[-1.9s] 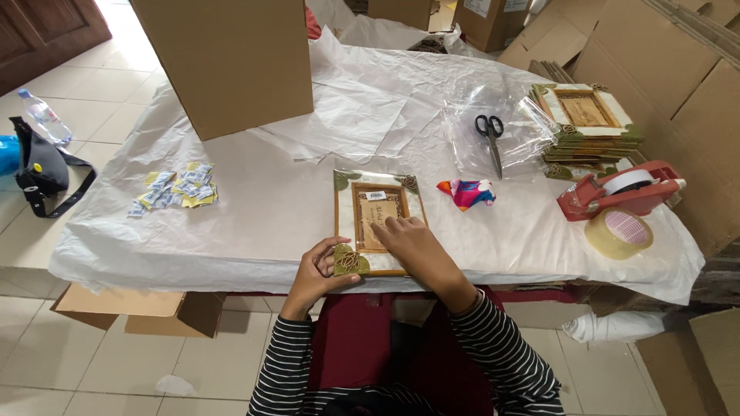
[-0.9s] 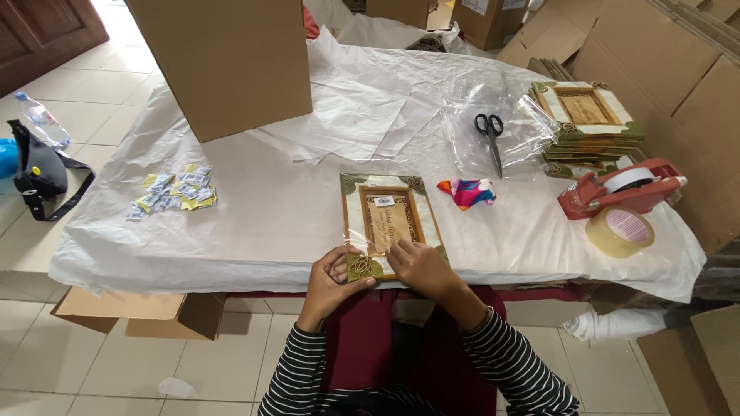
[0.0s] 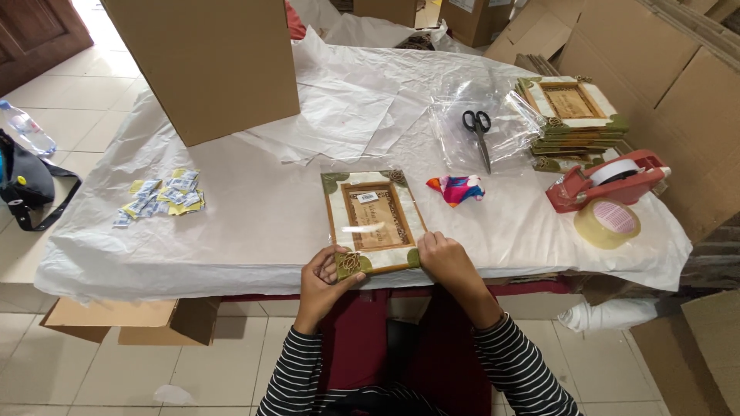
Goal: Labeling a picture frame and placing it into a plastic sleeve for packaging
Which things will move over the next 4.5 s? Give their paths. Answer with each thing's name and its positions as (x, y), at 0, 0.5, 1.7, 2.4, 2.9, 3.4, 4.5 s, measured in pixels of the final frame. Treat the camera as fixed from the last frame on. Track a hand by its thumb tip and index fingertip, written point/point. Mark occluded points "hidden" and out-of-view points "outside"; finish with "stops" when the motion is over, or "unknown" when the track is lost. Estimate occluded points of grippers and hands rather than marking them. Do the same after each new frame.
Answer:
picture frame in clear plastic sleeve: (373, 222) (379, 223) (374, 223) (379, 224) (377, 225) (375, 225) (365, 208)
left hand: (363, 278)/(346, 252) (361, 277)/(345, 249) (361, 284)/(347, 254) (365, 284)/(349, 246) (368, 283)/(350, 254) (362, 280)/(345, 254) (375, 260)/(349, 237)
right hand: (427, 248)/(427, 247) (424, 273)/(423, 234) (377, 259)/(367, 246) (369, 254)/(368, 252) (375, 260)/(374, 259) (369, 262)/(371, 262) (399, 244)/(399, 241)

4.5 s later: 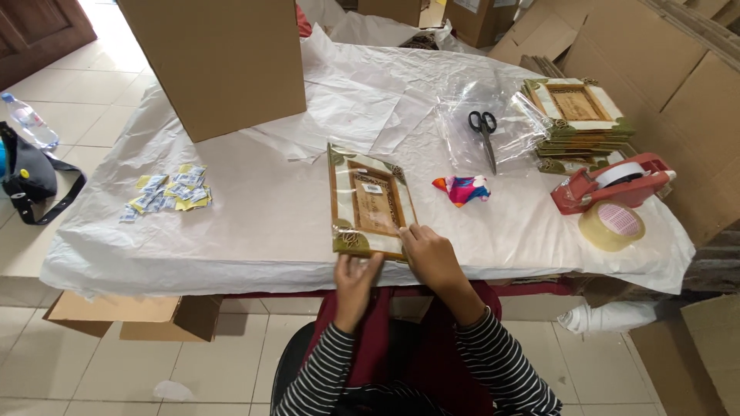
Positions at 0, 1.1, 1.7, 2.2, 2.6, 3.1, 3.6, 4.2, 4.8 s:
picture frame in clear plastic sleeve: (371, 206) (404, 173) (409, 175) (414, 171) (421, 168) (419, 164) (384, 164) (372, 206) (363, 214)
left hand: (381, 258)/(354, 235) (404, 239)/(401, 218) (406, 235)/(409, 221) (405, 239)/(407, 240) (406, 237)/(408, 236) (406, 236)/(407, 236) (382, 212)/(383, 202) (358, 252)/(368, 254) (338, 267)/(346, 273)
right hand: (405, 242)/(405, 239) (426, 238)/(420, 235) (411, 256)/(416, 236) (409, 253)/(418, 234) (409, 246)/(422, 232) (406, 238)/(420, 230) (392, 235)/(399, 229) (360, 252)/(361, 241) (345, 264)/(352, 258)

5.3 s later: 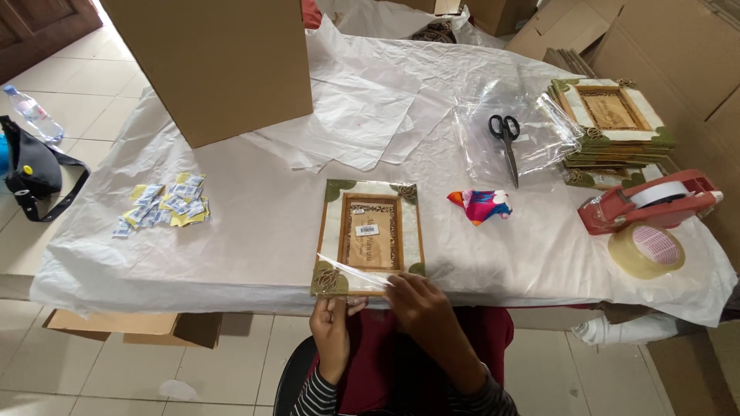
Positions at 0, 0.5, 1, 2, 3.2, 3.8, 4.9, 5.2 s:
picture frame in clear plastic sleeve: (370, 237) (372, 237) (372, 232) (372, 231) (408, 219) stops
left hand: (341, 295)/(349, 294) (384, 300)/(389, 307) (381, 297)/(389, 300) (356, 302)/(361, 290) (397, 278)/(399, 275) (399, 276)/(400, 270) (394, 279)/(396, 274) (394, 279)/(397, 273)
right hand: (387, 296)/(387, 290) (400, 299)/(396, 288) (396, 297)/(394, 288) (397, 296)/(397, 296) (446, 280)/(439, 275) (431, 274)/(437, 275) (617, 198)/(640, 182) (617, 197)/(630, 185)

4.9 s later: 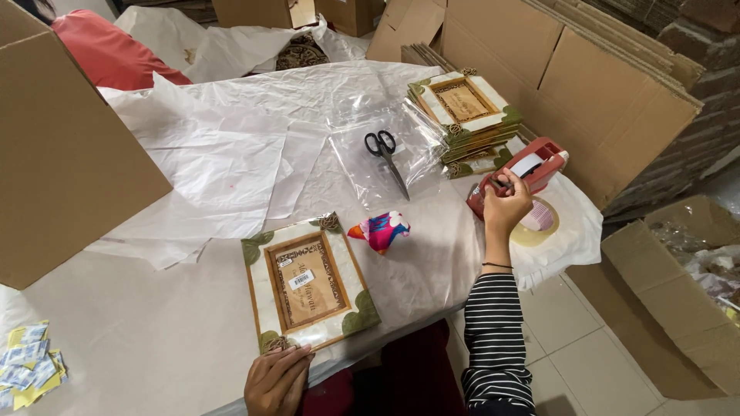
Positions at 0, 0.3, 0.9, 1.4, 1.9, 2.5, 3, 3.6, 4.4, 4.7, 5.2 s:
yellow sachet: hidden hidden hidden hidden hidden hidden hidden hidden (28, 400) (43, 386) (43, 380)
left hand: (313, 360)/(312, 355) (313, 361)/(313, 354) (311, 359)/(312, 355) (317, 356)/(316, 354) (313, 357)/(315, 351) (315, 384)/(302, 370) (115, 392)/(98, 386) (32, 391)/(25, 379) (12, 409)/(0, 397) (62, 397)/(47, 377) (61, 383)/(54, 378)
right hand: (492, 187)/(504, 168) (492, 186)/(497, 174) (479, 180)/(475, 195) (486, 185)/(497, 197) (479, 188)/(487, 197) (483, 204)/(492, 214) (466, 204)/(473, 214) stops

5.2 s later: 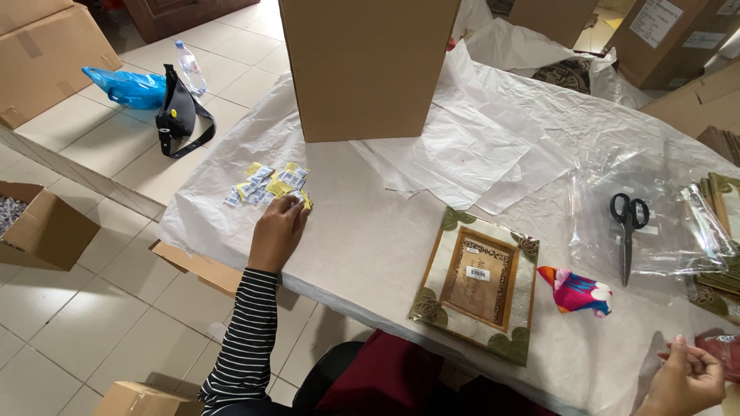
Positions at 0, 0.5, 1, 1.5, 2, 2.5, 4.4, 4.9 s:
yellow sachet: (301, 202) (298, 202) (415, 290) (484, 380) (523, 363) (556, 374) (457, 359) (527, 383)
white and blue silica gel packet: hidden hidden hidden (480, 366) hidden hidden hidden (523, 377)
left hand: (307, 212)/(303, 205) (299, 204)/(295, 196) (403, 278)/(409, 278) (473, 363)/(477, 324) (457, 344)/(461, 297) (455, 343)/(456, 303) (469, 385)/(474, 362) (472, 386)/(474, 370)
right hand: (680, 335)/(683, 349) (681, 334)/(687, 346) (556, 350)/(563, 341) (487, 383)/(496, 372) (526, 362)/(531, 358) (565, 376)/(559, 367) (473, 373)/(468, 364) (529, 387)/(539, 393)

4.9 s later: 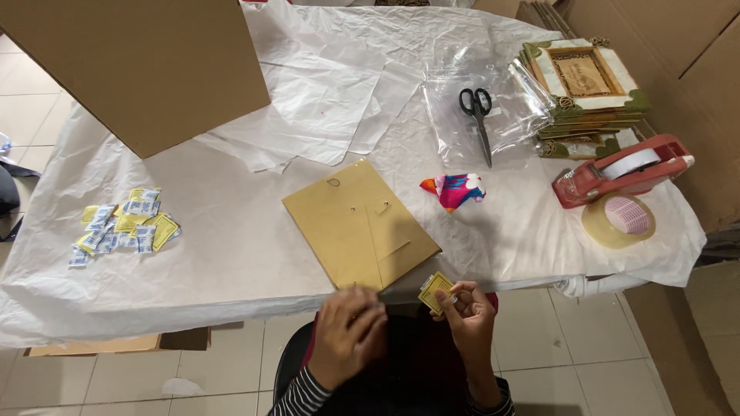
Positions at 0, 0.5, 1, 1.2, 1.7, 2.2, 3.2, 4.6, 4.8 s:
yellow sachet: (437, 292) (426, 298) (409, 298) (411, 294) (396, 272) (395, 270) (401, 281) (402, 299) (395, 306)
white and blue silica gel packet: (432, 289) (419, 291) (413, 291) (410, 290) (398, 269) (396, 266) (395, 259) stops
left hand: (384, 323)/(380, 309) (381, 297)/(381, 290) (383, 292)/(384, 287) stops
right hand: (439, 295)/(449, 295) (431, 304)/(431, 296) (415, 305)/(421, 299) (418, 308)/(414, 304) (399, 292)/(396, 284) (401, 293)/(397, 284) (411, 295)/(408, 289) (410, 298)/(411, 298) (404, 305)/(406, 303)

